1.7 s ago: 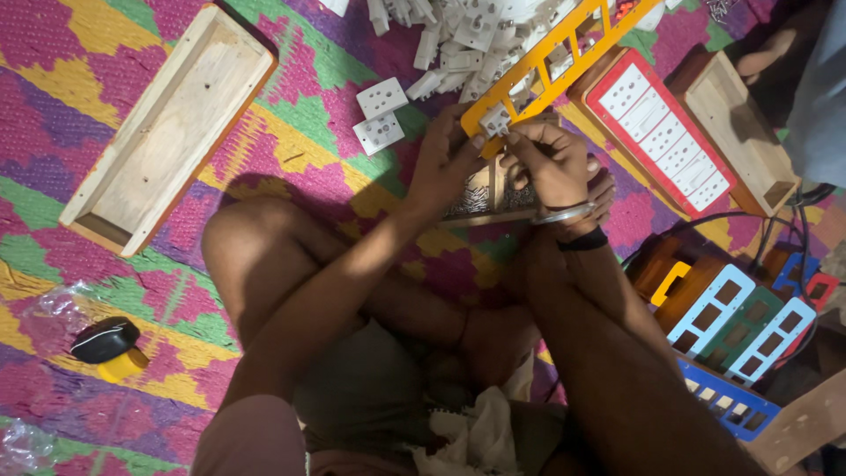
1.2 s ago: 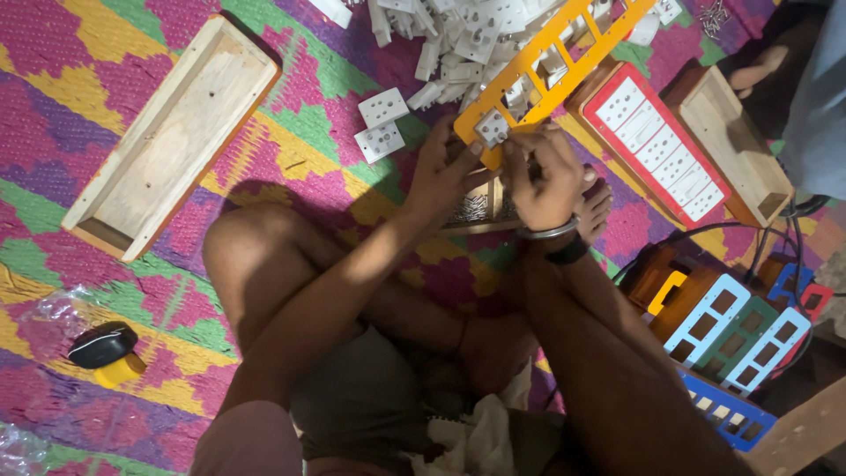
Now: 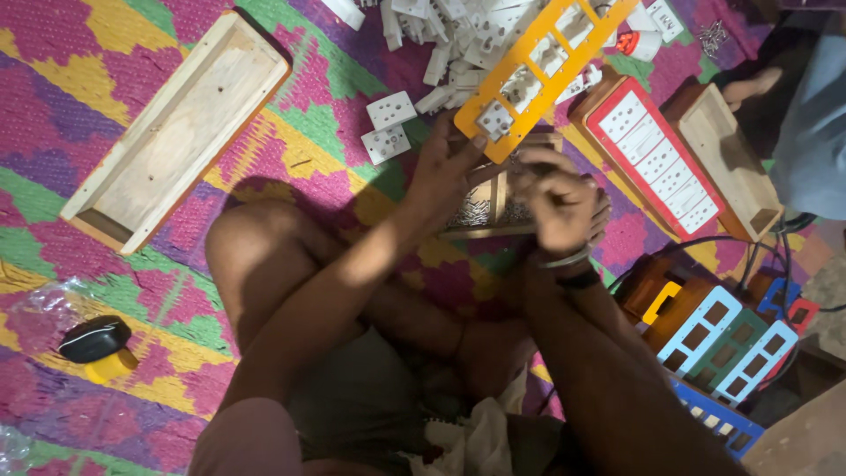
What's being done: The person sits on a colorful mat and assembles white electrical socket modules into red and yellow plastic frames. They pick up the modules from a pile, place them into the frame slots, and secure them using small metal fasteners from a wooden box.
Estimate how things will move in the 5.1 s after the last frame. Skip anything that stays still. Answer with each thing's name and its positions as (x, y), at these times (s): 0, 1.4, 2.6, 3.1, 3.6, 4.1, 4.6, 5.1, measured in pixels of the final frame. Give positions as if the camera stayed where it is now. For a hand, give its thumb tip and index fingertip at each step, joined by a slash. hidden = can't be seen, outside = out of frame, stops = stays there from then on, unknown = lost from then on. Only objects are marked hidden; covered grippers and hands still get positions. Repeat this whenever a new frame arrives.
yellow plastic frame: (545, 63) (579, 82) (574, 75) (571, 82) (580, 85) (585, 90) (627, 106) outside
white socket module: (494, 120) (510, 146) (501, 149) (504, 151) (506, 159) (506, 162) (495, 148) (391, 93)
left hand: (487, 129)/(481, 103) (509, 157)/(511, 125) (504, 160)/(500, 128) (498, 167)/(500, 133) (499, 173)/(498, 145) (504, 174)/(507, 141) (501, 189)/(499, 113) (435, 97)/(382, 27)
right hand: (521, 174)/(524, 170) (536, 150)/(537, 147) (519, 144)/(519, 138) (517, 126)/(521, 132) (518, 137)/(536, 138) (525, 136)/(541, 136) (557, 148)/(541, 153) (529, 120)/(539, 112)

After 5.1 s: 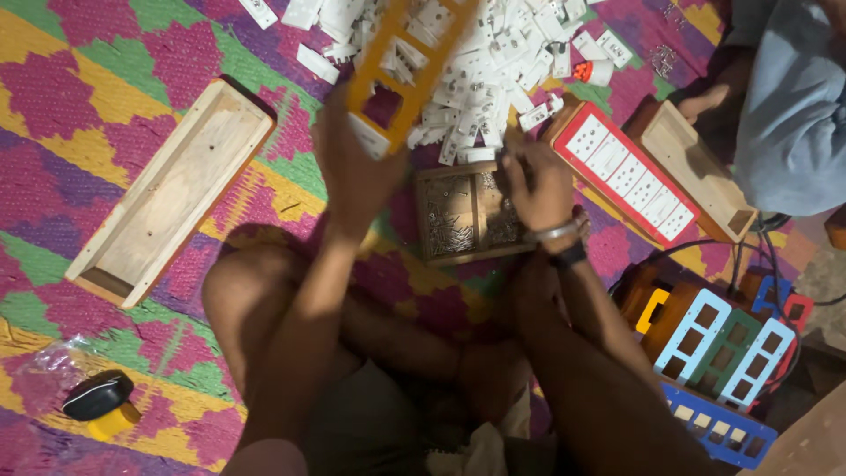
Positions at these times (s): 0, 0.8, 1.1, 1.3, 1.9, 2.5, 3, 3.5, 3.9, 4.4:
yellow plastic frame: (410, 53) (530, 121) (527, 126) (532, 132) (412, 67) (476, 77) (528, 134) (530, 138) (527, 147) (498, 95)
white socket module: (369, 138) hidden hidden hidden (370, 144) (403, 153) (448, 186) (438, 178) (431, 171) (421, 162)
white switch module: hidden (493, 181) (468, 165) (462, 173) (379, 117) (414, 133) (461, 173) (464, 178) (465, 179) (432, 143)
white switch module: hidden hidden hidden hidden hidden (508, 155) (476, 159) (481, 169) (480, 170) (448, 131)
left hand: (410, 137)/(355, 81) (452, 194)/(437, 127) (452, 205)/(441, 136) (461, 207)/(445, 140) (410, 138)/(353, 79) (438, 161)/(387, 97) (451, 206)/(441, 135) (456, 206)/(448, 139) (456, 206)/(451, 144) (451, 174)/(407, 108)
right hand: (500, 149)/(509, 141) (504, 161)/(505, 169) (473, 172)/(478, 160) (470, 183)/(475, 170) (473, 145)/(486, 128) (523, 154)/(519, 157) (491, 172)/(494, 167) (481, 178)/(496, 166) (480, 175)/(493, 167) (460, 236)/(455, 214)

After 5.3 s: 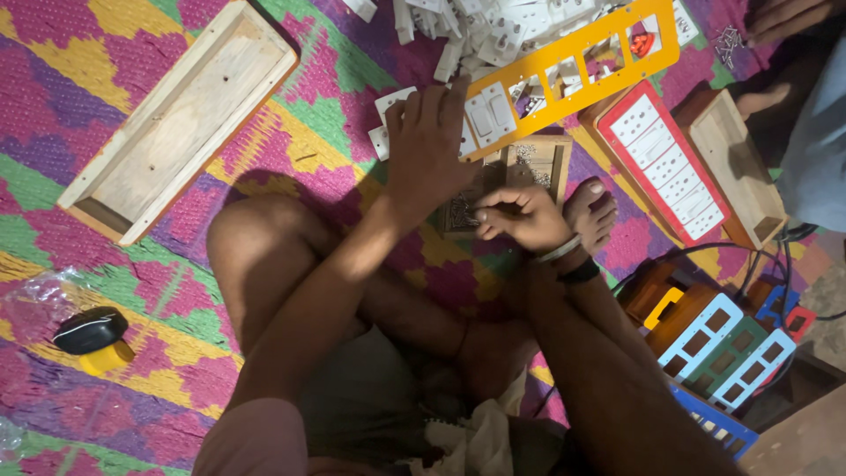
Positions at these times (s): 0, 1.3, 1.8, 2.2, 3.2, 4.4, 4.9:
yellow plastic frame: (558, 82) (566, 111) (565, 111) (567, 117) (542, 82) (554, 108) (560, 118)
white switch module: (481, 119) (496, 143) (499, 142) (501, 149) (478, 117) (493, 140) (497, 146)
white switch module: (500, 110) (512, 133) (514, 133) (516, 137) (493, 108) (507, 132) (511, 137)
left hand: (478, 157)/(462, 71) (487, 173)/(495, 104) (497, 173)/(498, 105) (484, 179)/(502, 111) (477, 156)/(472, 81) (479, 172)/(489, 102) (486, 171)/(495, 109)
right hand: (472, 214)/(466, 207) (525, 166)/(521, 159) (514, 178)/(509, 175) (529, 164)/(530, 156) (482, 210)/(489, 195) (522, 174)/(514, 175) (518, 177)/(513, 170)

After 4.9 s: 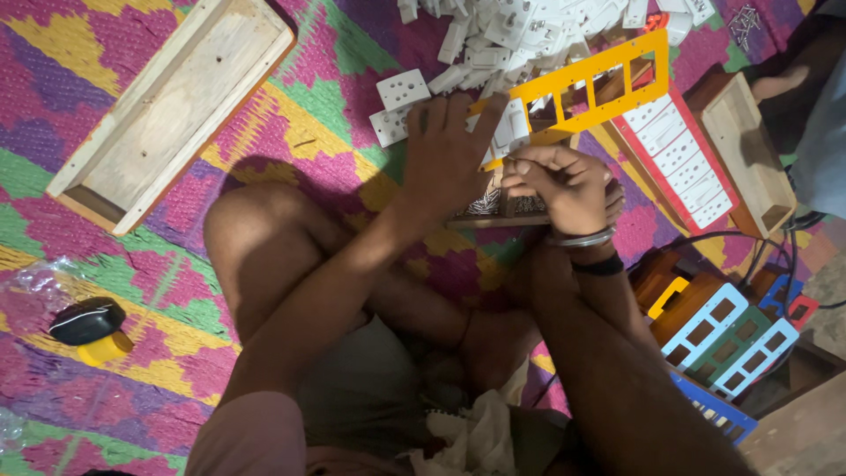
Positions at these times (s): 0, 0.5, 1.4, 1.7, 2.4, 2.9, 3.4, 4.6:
yellow plastic frame: (568, 102) (569, 106) (560, 80) (559, 82) (577, 140) (578, 144) (579, 146) (576, 154)
white switch module: (502, 131) (505, 136) (490, 114) (492, 116) (513, 157) (514, 162) (517, 162) (515, 172)
white switch module: (517, 122) (520, 124) (507, 104) (507, 108) (529, 152) (530, 157) (532, 157) (530, 169)
left hand: (490, 157)/(501, 91) (487, 161)/(505, 100) (492, 141)/(477, 62) (489, 149)/(480, 67) (483, 161)/(508, 104) (491, 167)/(513, 113) (489, 177)/(513, 115) (497, 184)/(514, 122)
right hand: (523, 164)/(518, 156) (512, 160)/(514, 154) (480, 207)/(472, 189) (497, 188)/(501, 179) (543, 142)/(543, 135) (542, 137)/(543, 136) (558, 134)/(558, 133) (533, 148)/(540, 143)

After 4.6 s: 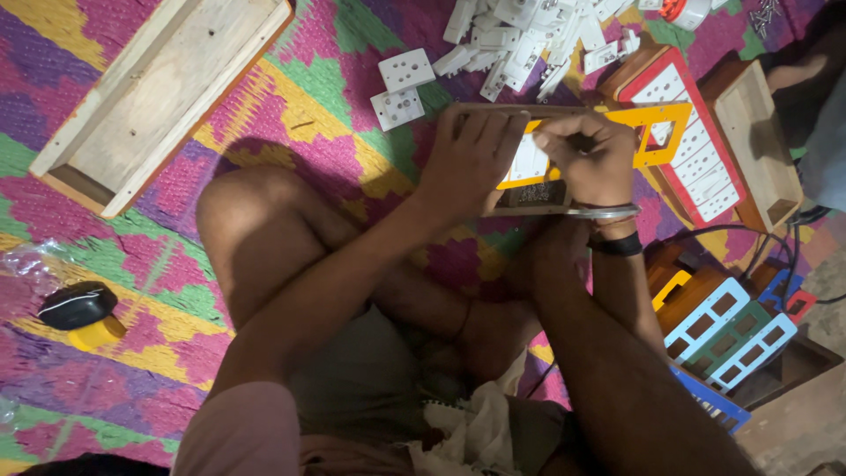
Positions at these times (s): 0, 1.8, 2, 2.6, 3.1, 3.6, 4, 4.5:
yellow plastic frame: (584, 143) (563, 106) (552, 118) (560, 127) (557, 90) (534, 57) (584, 78) (591, 109)
white socket module: hidden (459, 141) (453, 187) (458, 195) (465, 143) (456, 117) (482, 134) hidden
white switch module: (521, 160) (489, 128) (473, 164) (483, 177) (486, 120) (474, 90) (503, 114) (511, 150)
white switch module: (537, 157) (511, 122) (489, 155) (501, 167) (507, 110) (493, 79) (521, 105) hidden
left hand: (501, 172)/(522, 108) outside (499, 92)/(496, 100) (499, 146)/(501, 131) (470, 159)/(470, 65) (469, 122)/(460, 38) (486, 153)/(494, 59) (489, 172)/(510, 92)
right hand: (539, 135)/(547, 131) (546, 127)/(541, 136) (527, 151)/(521, 148) (535, 161)/(525, 164) (545, 141)/(533, 144) (474, 195)/(467, 179) (500, 190)/(501, 181) (521, 129)/(525, 118)

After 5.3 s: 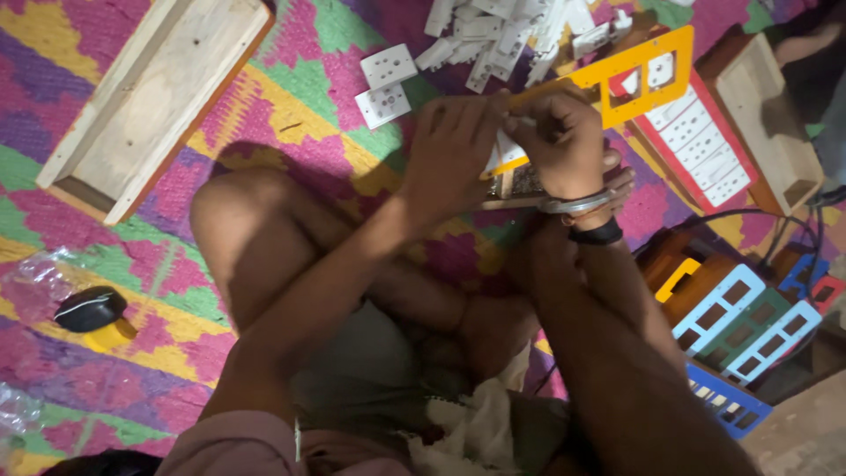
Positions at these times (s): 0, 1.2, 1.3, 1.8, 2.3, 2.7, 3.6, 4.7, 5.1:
yellow plastic frame: (582, 98) (582, 92) (579, 94) (584, 94) (591, 91) (591, 83) (514, 67) (537, 79) (539, 84)
white socket module: hidden (471, 164) (472, 169) (471, 166) (483, 166) (476, 155) (459, 129) (473, 142) (476, 146)
white switch module: hidden (499, 142) (501, 144) (500, 143) (510, 140) (521, 130) (485, 98) (501, 114) (504, 118)
white switch module: hidden (517, 130) (518, 132) (519, 131) (528, 131) (536, 118) (500, 81) (516, 98) (519, 102)
left hand: (489, 171)/(502, 91) (490, 120)/(489, 110) (488, 127)/(489, 112) (482, 128)/(488, 112) (509, 180)/(521, 108) (518, 178)/(542, 120) (440, 86)/(482, 81) (459, 102)/(501, 99) (469, 112)/(502, 110)
right hand: (512, 124)/(526, 116) (559, 126)/(547, 139) (559, 127)/(547, 139) (559, 127)/(546, 139) (570, 124)/(556, 139) (599, 112)/(573, 125) (531, 163)/(531, 154) (535, 117)/(537, 114) (533, 115)/(540, 115)

